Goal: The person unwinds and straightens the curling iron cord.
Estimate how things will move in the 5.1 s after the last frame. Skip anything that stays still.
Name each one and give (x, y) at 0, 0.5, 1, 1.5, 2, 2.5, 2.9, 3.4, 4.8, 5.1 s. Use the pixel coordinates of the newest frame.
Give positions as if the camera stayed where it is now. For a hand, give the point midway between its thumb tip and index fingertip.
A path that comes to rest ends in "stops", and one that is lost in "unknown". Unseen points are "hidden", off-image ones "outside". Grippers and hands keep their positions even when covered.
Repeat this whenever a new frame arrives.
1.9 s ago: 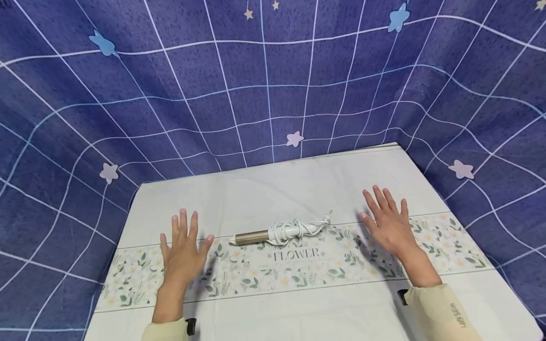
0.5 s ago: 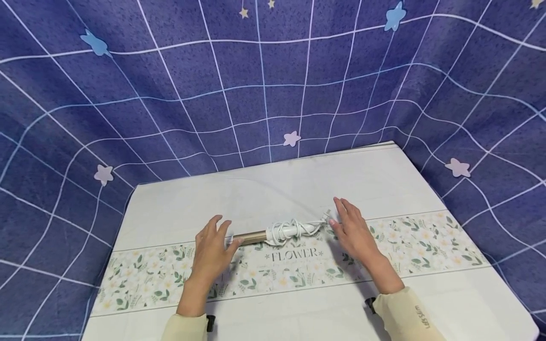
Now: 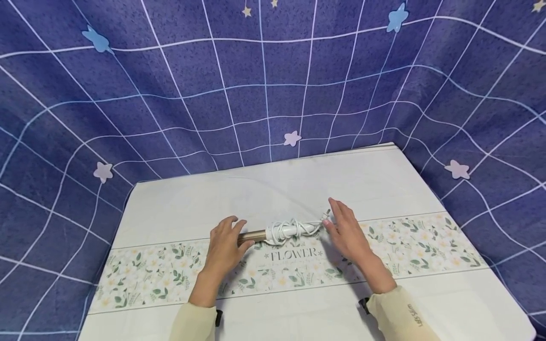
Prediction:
left hand: (244, 231) (251, 234) (256, 236) (256, 235) (256, 235) (256, 231) stops
right hand: (322, 210) (319, 211) (319, 212) (321, 212) (323, 212) (322, 209) (322, 205) (318, 201) (315, 198) (313, 199)

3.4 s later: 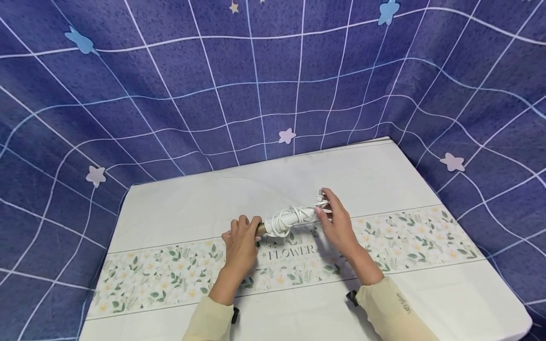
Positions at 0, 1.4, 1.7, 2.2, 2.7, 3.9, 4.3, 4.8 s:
right hand: (313, 199) (310, 196) (308, 197) (307, 197) (309, 194) (311, 194) (322, 189) (325, 183)

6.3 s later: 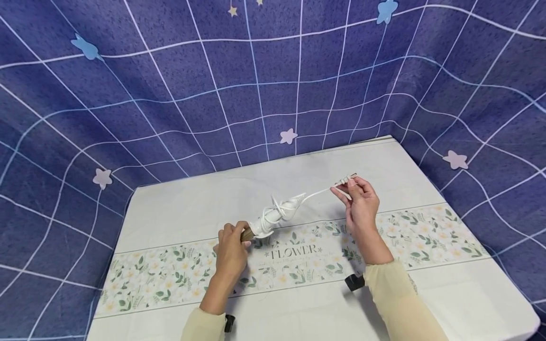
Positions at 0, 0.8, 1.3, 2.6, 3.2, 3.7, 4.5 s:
white and gold curling iron with cord: (262, 225) (250, 235) (239, 235) (232, 229) (238, 228) stops
left hand: (244, 234) (231, 241) (221, 241) (214, 241) (221, 239) (224, 238) (226, 238)
right hand: (345, 178) (371, 162) (382, 160) (389, 167) (383, 176) (386, 178) (386, 184)

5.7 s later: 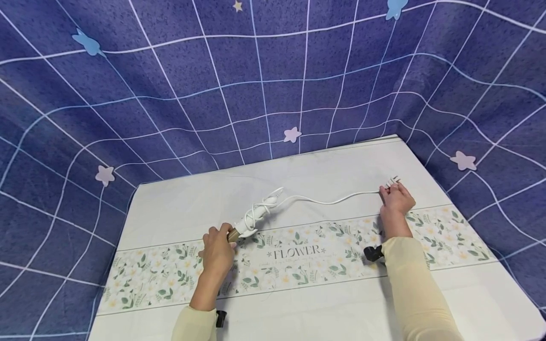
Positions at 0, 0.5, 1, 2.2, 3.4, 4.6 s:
white and gold curling iron with cord: (246, 224) (246, 224) (246, 224) (249, 222) (254, 231) (243, 238)
right hand: (389, 182) (384, 184) (380, 181) (310, 195) (302, 184) (318, 175)

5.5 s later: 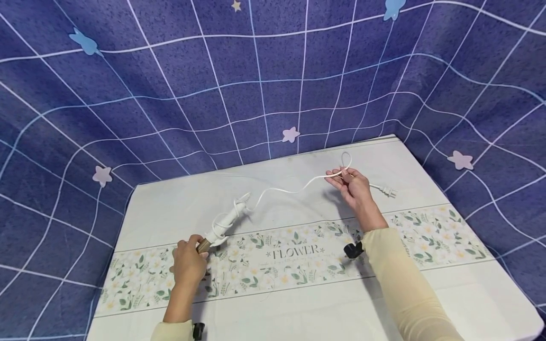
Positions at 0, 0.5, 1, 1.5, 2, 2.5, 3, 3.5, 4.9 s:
left hand: (199, 246) (195, 244) (196, 241) (198, 241) (198, 241) (200, 239) (203, 239) (209, 239) (205, 249)
right hand: (336, 168) (328, 178) (321, 182) (322, 185) (324, 180) (302, 183) (278, 193) (264, 199) (283, 181)

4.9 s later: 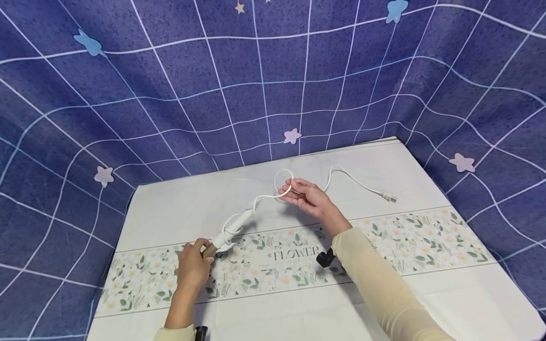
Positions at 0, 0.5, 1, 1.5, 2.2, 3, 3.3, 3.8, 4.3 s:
white and gold curling iron with cord: (224, 239) (213, 236) (209, 247) (198, 247) (188, 238) (188, 236) (190, 235) (192, 232) (195, 228)
left hand: (206, 250) (196, 247) (191, 254) (179, 258) (170, 256) (171, 252) (174, 251) (175, 249) (177, 244)
right hand: (284, 182) (288, 181) (296, 174) (304, 170) (299, 176) (286, 186) (285, 188) (293, 182) (284, 182)

